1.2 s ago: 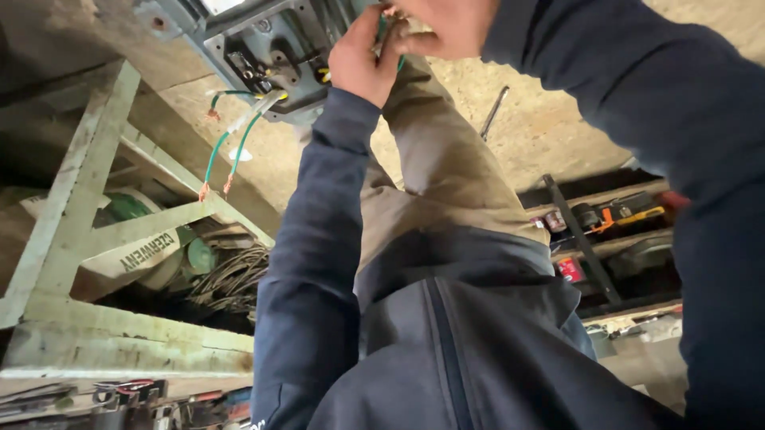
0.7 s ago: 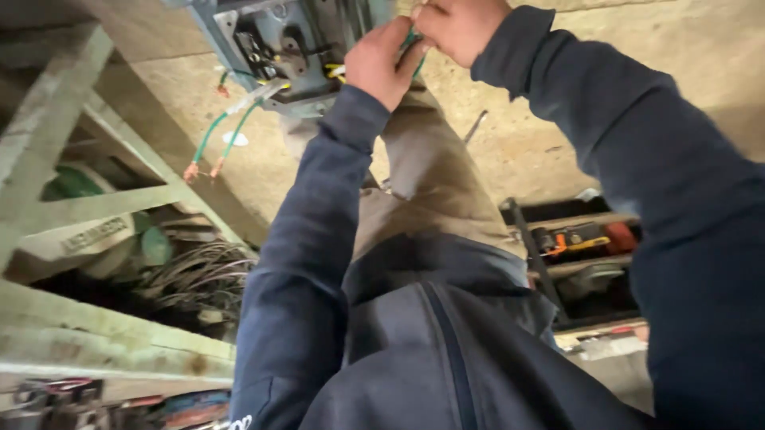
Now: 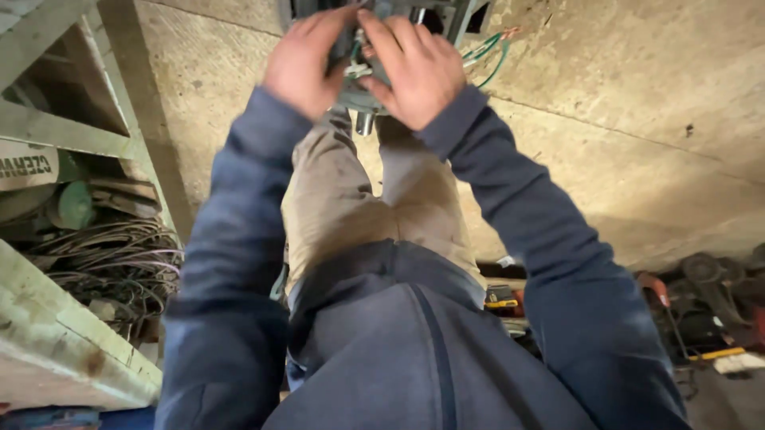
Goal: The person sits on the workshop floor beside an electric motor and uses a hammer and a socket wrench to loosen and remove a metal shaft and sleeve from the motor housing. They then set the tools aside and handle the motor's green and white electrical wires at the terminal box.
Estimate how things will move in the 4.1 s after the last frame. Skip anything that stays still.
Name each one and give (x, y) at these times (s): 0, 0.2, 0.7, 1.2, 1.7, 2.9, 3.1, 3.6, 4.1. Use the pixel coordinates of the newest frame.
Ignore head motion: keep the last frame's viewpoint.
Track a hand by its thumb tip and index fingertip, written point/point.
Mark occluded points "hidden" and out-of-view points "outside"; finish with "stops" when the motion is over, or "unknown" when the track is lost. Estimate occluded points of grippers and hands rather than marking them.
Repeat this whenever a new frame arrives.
single green wire with white sleeve: (357, 43) hidden hidden hidden outside (350, 18) (350, 18) hidden hidden
left hand: (336, 56)/(348, 9) (358, 53)/(370, 36) (362, 93)/(372, 83) (349, 38)/(367, 25) outside (198, 140)/(194, 132) (189, 183)/(187, 165) unknown
right hand: (369, 81)/(372, 13) (360, 58)/(375, 56) (357, 87)/(375, 105) (334, 12)/(358, 14) outside (384, 158)/(395, 159) (394, 153)/(405, 153) outside unknown

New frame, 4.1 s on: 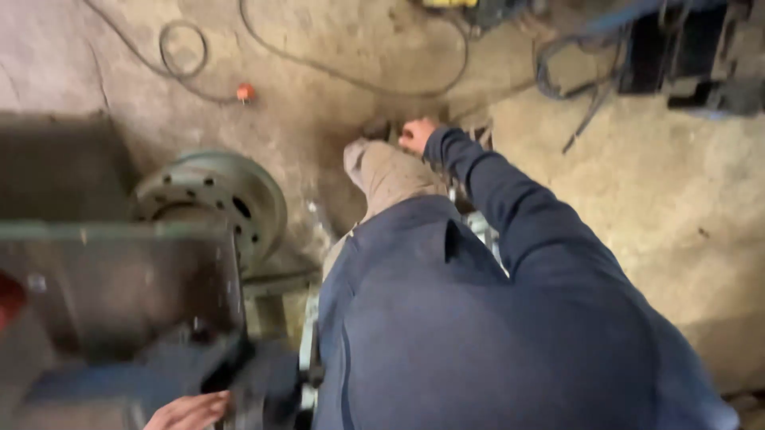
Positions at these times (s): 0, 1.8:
black power cable: (347, 80) outside
left hand: outside/(231, 416) outside
right hand: (399, 143)/(405, 136) (344, 3)/(341, 12)

